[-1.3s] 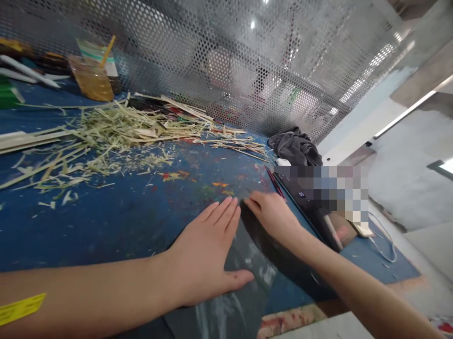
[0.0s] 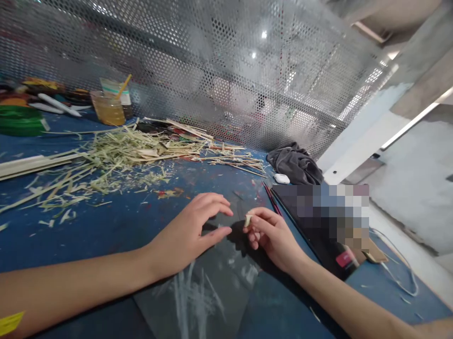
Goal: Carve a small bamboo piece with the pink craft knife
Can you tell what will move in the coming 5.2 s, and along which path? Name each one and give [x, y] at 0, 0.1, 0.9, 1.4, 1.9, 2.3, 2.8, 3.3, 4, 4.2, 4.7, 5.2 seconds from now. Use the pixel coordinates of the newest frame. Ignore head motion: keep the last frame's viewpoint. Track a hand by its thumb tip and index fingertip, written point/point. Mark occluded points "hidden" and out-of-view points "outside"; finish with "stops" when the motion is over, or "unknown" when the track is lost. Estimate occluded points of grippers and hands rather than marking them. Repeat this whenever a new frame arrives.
small pale bamboo piece: [248, 220] [244, 226] [239, 250] [238, 239] [239, 246] [241, 243] [262, 204] [271, 207] [275, 206] [279, 203] [281, 204] [274, 207]
left hand: [230, 227]/[233, 218] [232, 236]/[234, 233] [237, 250]/[238, 248] [232, 237]/[233, 239] [238, 241]/[230, 249] [243, 243]/[233, 243] [267, 205]/[256, 205] [271, 206]/[260, 207] [277, 203]/[267, 209] [276, 201]/[267, 207] [280, 207]/[270, 212] [270, 214]/[265, 221]
right hand: [250, 215]/[247, 219] [248, 226]/[248, 225] [237, 269]/[245, 251] [256, 228]/[266, 257] unknown

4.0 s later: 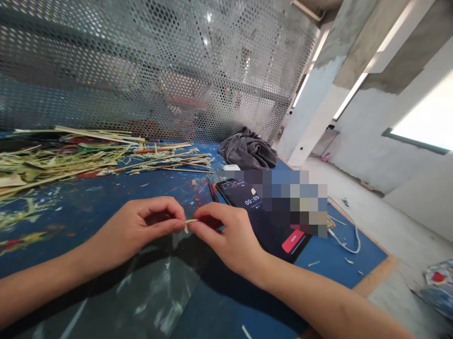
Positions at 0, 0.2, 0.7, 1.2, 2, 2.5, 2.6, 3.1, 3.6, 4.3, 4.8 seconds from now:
small pale bamboo piece: [188, 224] [192, 219] [193, 220] [192, 223] [191, 227] [198, 219] [199, 217] [191, 227] [186, 240] [190, 228] [200, 225]
left hand: [187, 220]/[180, 230] [187, 218]/[182, 227] [190, 225]/[185, 233] [189, 234]/[188, 243] [184, 232]/[181, 245] [168, 195]/[167, 200] [153, 177]/[155, 189] [182, 222]/[198, 216] [179, 228]/[185, 236] [175, 243]/[180, 252] [122, 164]/[120, 169]
right hand: [187, 225]/[190, 227] [187, 219]/[193, 220] [190, 218]/[191, 212] [188, 220]/[191, 217] [185, 225]/[186, 222] [197, 218]/[191, 213] [199, 216]/[196, 213] [192, 228]/[197, 227] [182, 245]/[191, 240] [187, 235]/[195, 231] [187, 234]/[198, 224]

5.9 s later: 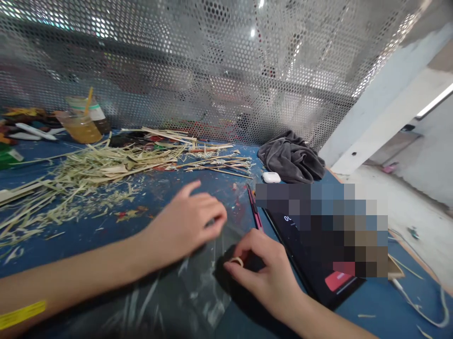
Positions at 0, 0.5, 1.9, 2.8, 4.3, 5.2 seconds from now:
small pale bamboo piece: [236, 262] [234, 259] [223, 259] [217, 222] [215, 240] [215, 247]
pink craft knife: [254, 208] [254, 208] [266, 186] [257, 199] [223, 245] [223, 248]
left hand: [218, 216]/[217, 221] [163, 143]/[158, 144] [222, 263]/[227, 249] [223, 225]/[224, 220] [212, 239]/[223, 237] [215, 242]/[217, 246]
right hand: [230, 261]/[236, 266] [236, 255]/[230, 262] [271, 201]/[265, 196] [254, 218]/[248, 215] [230, 248]/[229, 249] [229, 253]/[235, 258]

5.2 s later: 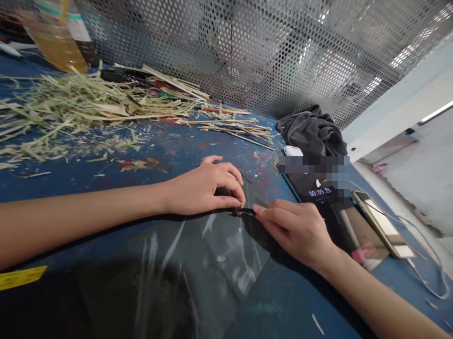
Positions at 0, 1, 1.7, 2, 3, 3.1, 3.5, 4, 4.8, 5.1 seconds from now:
small pale bamboo piece: [239, 209] [237, 200] [237, 202] [237, 202] [237, 201] [236, 201] [238, 199] [236, 201] [238, 193] [235, 210]
pink craft knife: [248, 211] [249, 202] [248, 201] [248, 200] [250, 198] [249, 197] [245, 211] [246, 201] [271, 186] [252, 211]
left hand: [240, 203]/[240, 208] [236, 196]/[237, 202] [236, 199]/[237, 203] [236, 199]/[237, 203] [236, 199]/[237, 202] [236, 199]/[236, 203] [237, 196]/[236, 203] [236, 197]/[237, 201] [240, 196]/[236, 194] [235, 211]/[236, 212]
right hand: [257, 216]/[259, 223] [259, 208]/[254, 210] [258, 206]/[255, 207] [260, 206]/[254, 207] [260, 204]/[256, 203] [260, 204]/[256, 203] [256, 215]/[251, 214] [256, 206]/[252, 207] [277, 194]/[272, 190] [261, 212]/[253, 210]

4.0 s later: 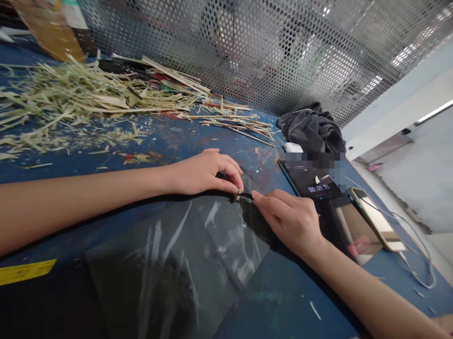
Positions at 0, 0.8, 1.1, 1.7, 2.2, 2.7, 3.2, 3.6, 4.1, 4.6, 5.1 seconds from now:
small pale bamboo piece: [237, 196] [240, 187] [236, 205] stops
pink craft knife: [248, 196] [273, 181] [253, 205] [244, 204] [242, 204] [240, 208] [238, 211] [240, 203] [239, 203] [238, 210] [237, 209]
left hand: [238, 192]/[238, 196] [242, 191]/[238, 188] [236, 205]/[238, 206] [238, 205]/[237, 207] [237, 204]/[237, 206] [239, 204]/[237, 208] [237, 204]/[236, 207] [239, 203]/[237, 206] [240, 203]/[236, 206] [242, 205]/[236, 206] [242, 207]/[235, 207]
right hand: [258, 200]/[253, 202] [278, 189]/[273, 185] [262, 206]/[255, 204] [256, 207]/[245, 206] [254, 210]/[244, 206] [252, 212]/[243, 209] [251, 214]/[243, 211] [253, 209]/[243, 203] [254, 207]/[242, 203] [253, 212]/[242, 209] [252, 214]/[242, 209]

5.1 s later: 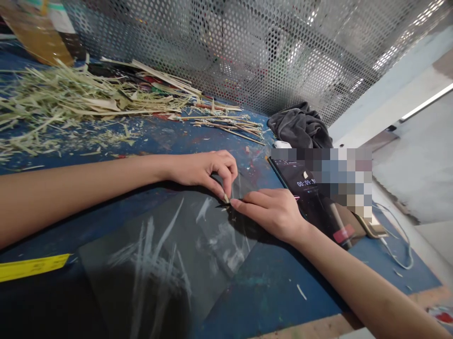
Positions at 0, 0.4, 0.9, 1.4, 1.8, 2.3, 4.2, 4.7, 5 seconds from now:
small pale bamboo piece: [226, 199] [225, 198] [230, 161] [228, 157] [230, 164] [250, 198] [294, 154] [286, 158] [277, 165]
pink craft knife: [227, 204] [225, 206] [272, 179] [281, 177] [279, 182] [266, 198] [305, 165] [299, 170] [293, 179]
left hand: [232, 201]/[225, 203] [230, 201]/[226, 202] [234, 164]/[228, 163] [232, 160]/[233, 159] [231, 164]/[228, 165] [262, 191]/[249, 198] outside/[273, 319] [207, 165]/[210, 164] [252, 162]/[249, 166]
right hand: [241, 208]/[232, 205] [240, 207]/[231, 204] [267, 185]/[261, 180] [261, 182]/[275, 187] [265, 179]/[267, 181] [253, 202]/[245, 194] [302, 162]/[295, 158] [293, 169]/[286, 162] [290, 177]/[277, 170]

